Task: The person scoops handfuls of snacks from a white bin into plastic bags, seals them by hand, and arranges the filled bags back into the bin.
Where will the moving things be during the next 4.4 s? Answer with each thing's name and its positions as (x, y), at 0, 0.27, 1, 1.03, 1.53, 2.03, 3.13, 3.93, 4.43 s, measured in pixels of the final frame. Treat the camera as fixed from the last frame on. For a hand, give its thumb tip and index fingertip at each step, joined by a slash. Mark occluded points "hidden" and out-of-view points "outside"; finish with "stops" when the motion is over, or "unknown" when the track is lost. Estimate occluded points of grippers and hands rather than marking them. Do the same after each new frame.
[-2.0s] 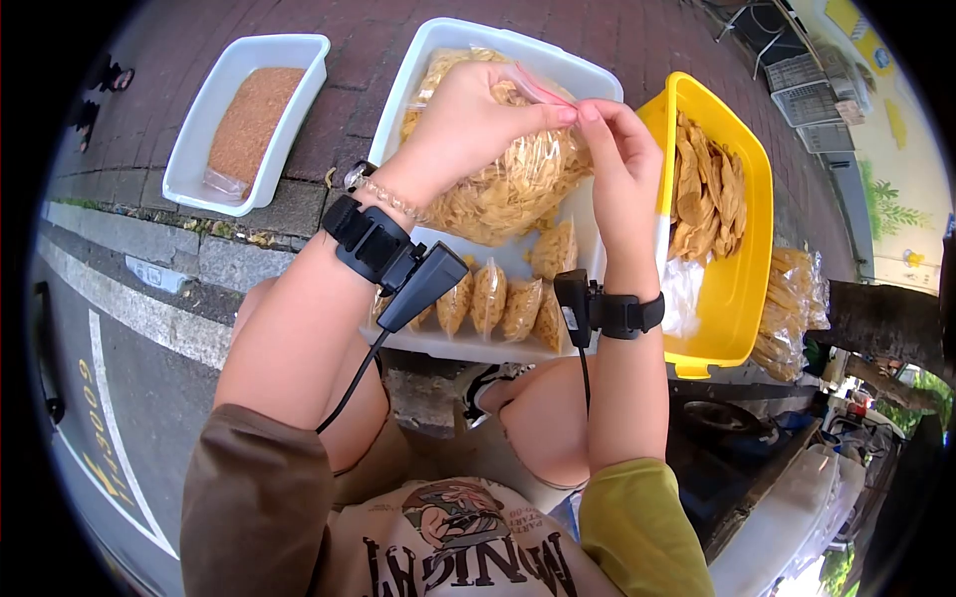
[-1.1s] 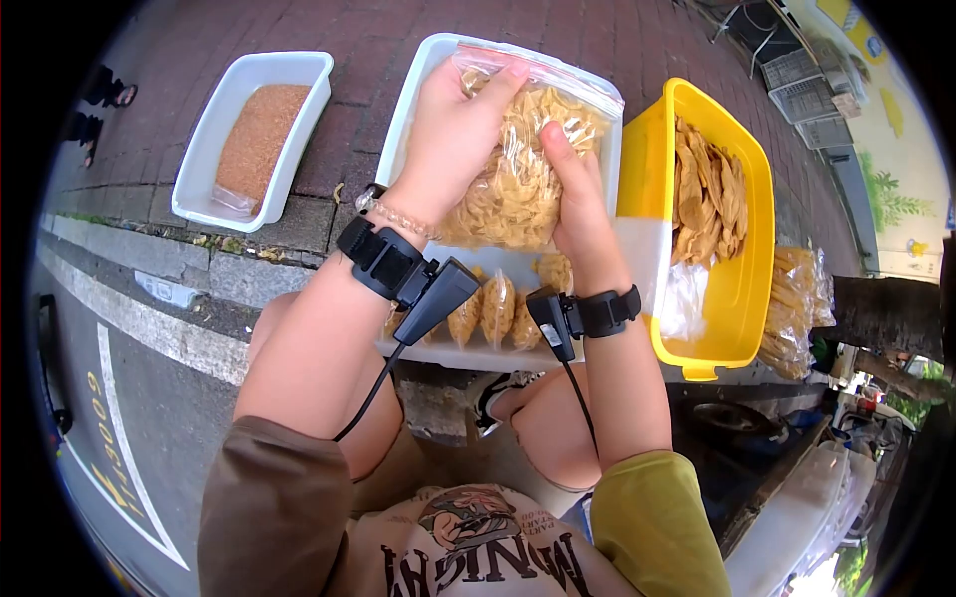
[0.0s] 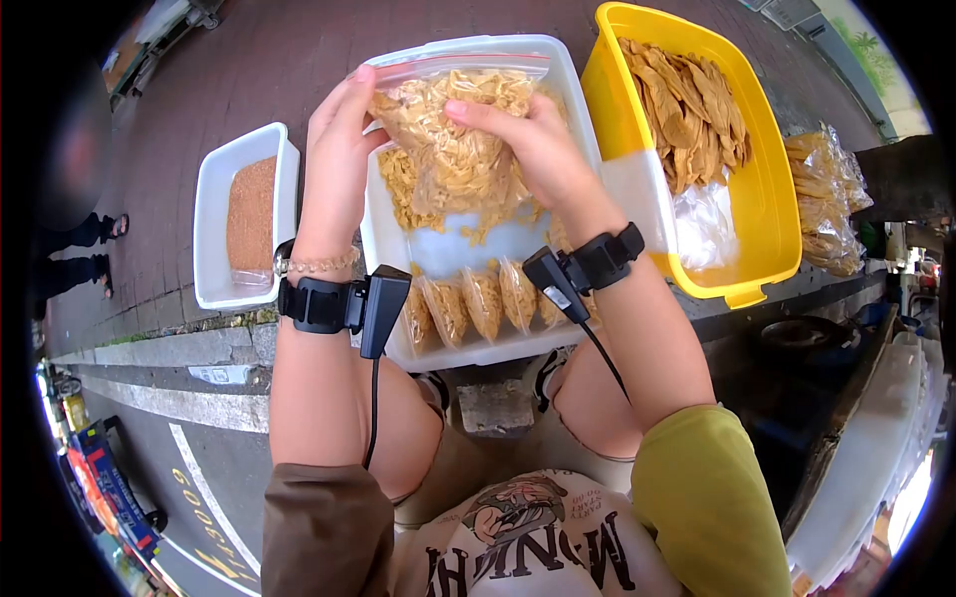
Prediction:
clear zip bag of yellow snacks: (456, 137) (482, 153) (393, 191) (391, 188) (370, 187) (363, 200) hidden (358, 189) (358, 194)
clear zip bag of yellow snacks: (560, 236) (560, 236) (560, 237) (557, 237) (522, 199) (511, 191) (503, 208) (466, 226) (439, 221)
left hand: (366, 63)/(399, 67) (434, 97)/(447, 91) (391, 113)/(385, 115) (387, 113)/(381, 115) (348, 107)/(344, 107) (339, 110)/(334, 110) (337, 128)/(335, 133) (340, 135)/(340, 139) (345, 136)/(344, 140)
right hand: (454, 103)/(454, 88) (513, 136)/(502, 96) (541, 220)/(568, 200) (541, 223)/(565, 204) (518, 191)/(539, 169) (513, 186)/(534, 176) (499, 196)/(518, 187) (463, 216)/(485, 202) (442, 217)/(459, 200)

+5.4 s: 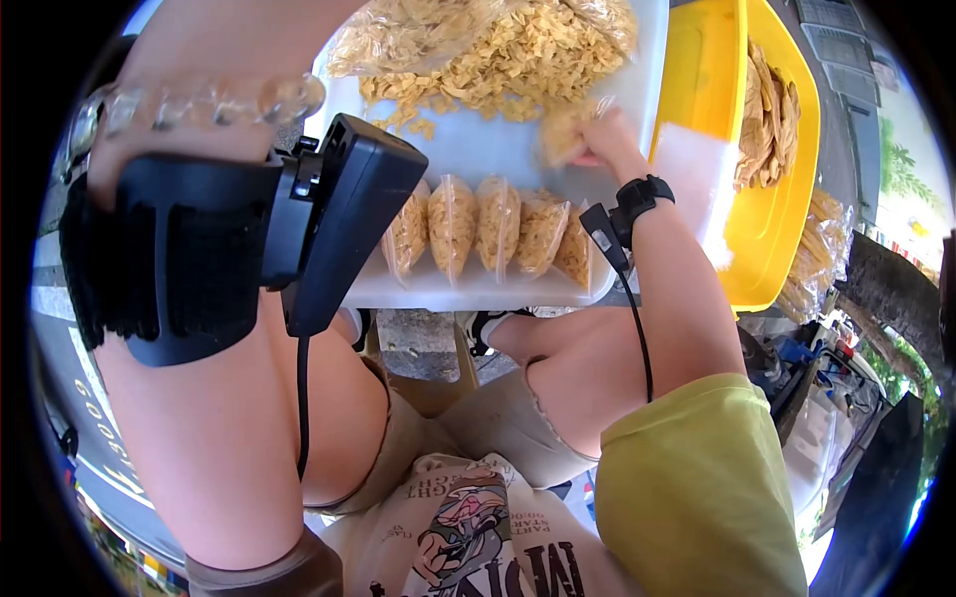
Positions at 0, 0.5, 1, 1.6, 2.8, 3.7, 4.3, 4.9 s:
clear zip bag of yellow snacks: (411, 33) (392, 39) outside (601, 47) (535, 164) stops
clear zip bag of yellow snacks: (569, 131) (569, 166) (571, 167) (581, 160) stops
clear zip bag of yellow snacks: (609, 21) (609, 21) (609, 21) (609, 21) (609, 21) (609, 21) outside outside
left hand: outside outside outside (557, 119)/(533, 113) outside outside outside outside
right hand: (574, 116)/(586, 115) (583, 154)/(596, 146) (601, 156)/(602, 147) (540, 67)/(562, 35) (543, 162)/(550, 133) outside/(556, 5) (629, 1)/(638, 5) outside

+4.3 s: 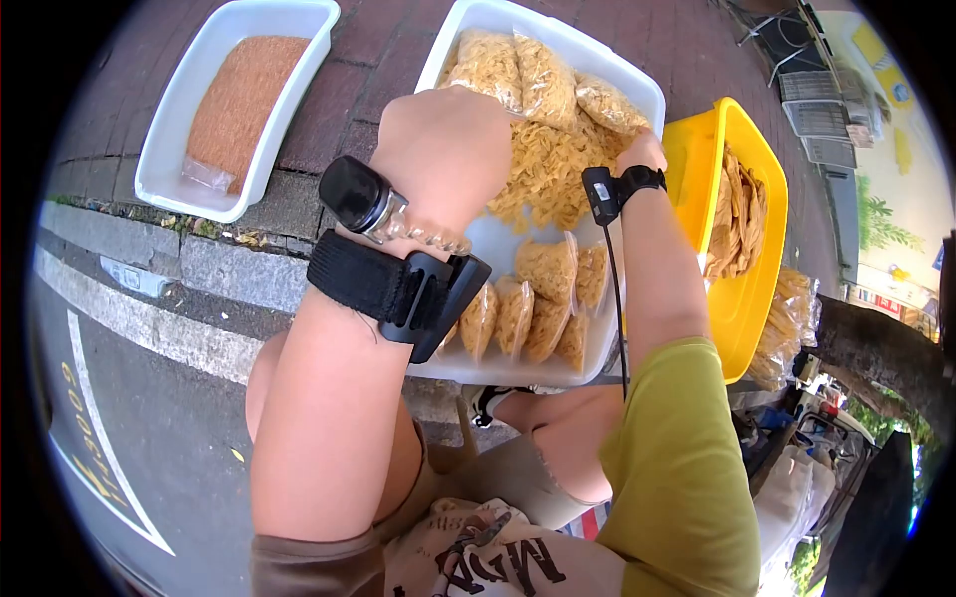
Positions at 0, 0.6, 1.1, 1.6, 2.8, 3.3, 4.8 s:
clear zip bag of yellow snacks: (609, 104) (613, 93) (601, 129) hidden (514, 221) (512, 256) (494, 292)
clear zip bag of yellow snacks: (545, 81) (545, 81) (545, 81) (545, 81) (544, 98) (551, 93) (581, 190)
left hand: (491, 126)/(468, 137) (501, 129)/(477, 130) (520, 114)/(491, 74) (459, 100)/(435, 78) (465, 113)/(443, 92) (476, 113)/(452, 94) (516, 250)/(558, 125)
right hand: (631, 130)/(637, 131) (655, 95)/(644, 92) (644, 118)/(642, 99) (435, 238)/(421, 211) (535, 215)/(554, 193) (529, 278)/(543, 241) (627, 199)/(607, 131)

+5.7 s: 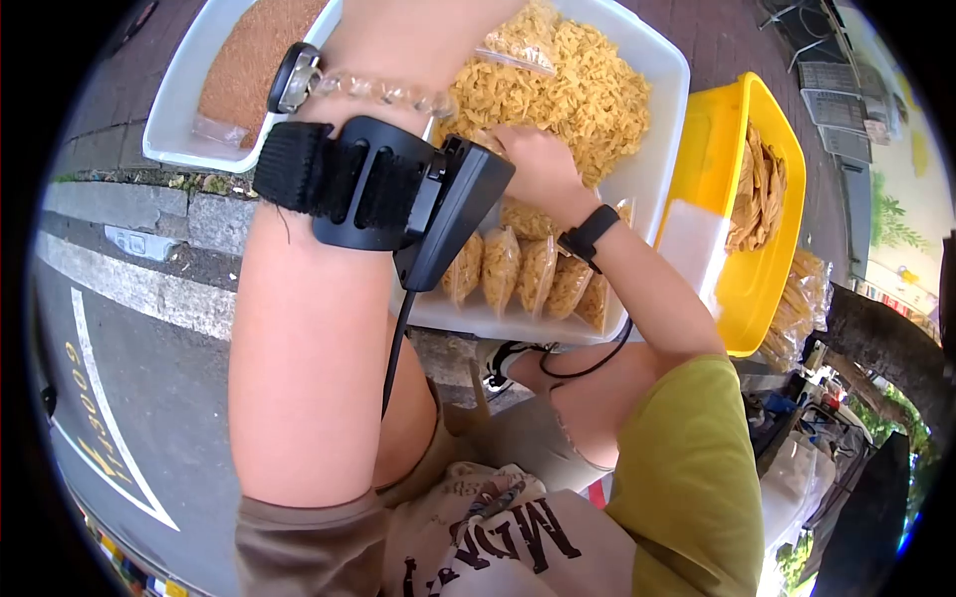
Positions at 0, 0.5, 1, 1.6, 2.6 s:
clear zip bag of yellow snacks: (485, 145) (509, 201) (504, 200) hidden (495, 207)
clear zip bag of yellow snacks: (520, 36) (520, 36) (520, 36) (516, 21) (647, 150)
right hand: (501, 156)/(497, 139) (517, 187)/(529, 177) (514, 194)/(530, 162) (528, 56)/(532, 81) (608, 76)/(584, 84)

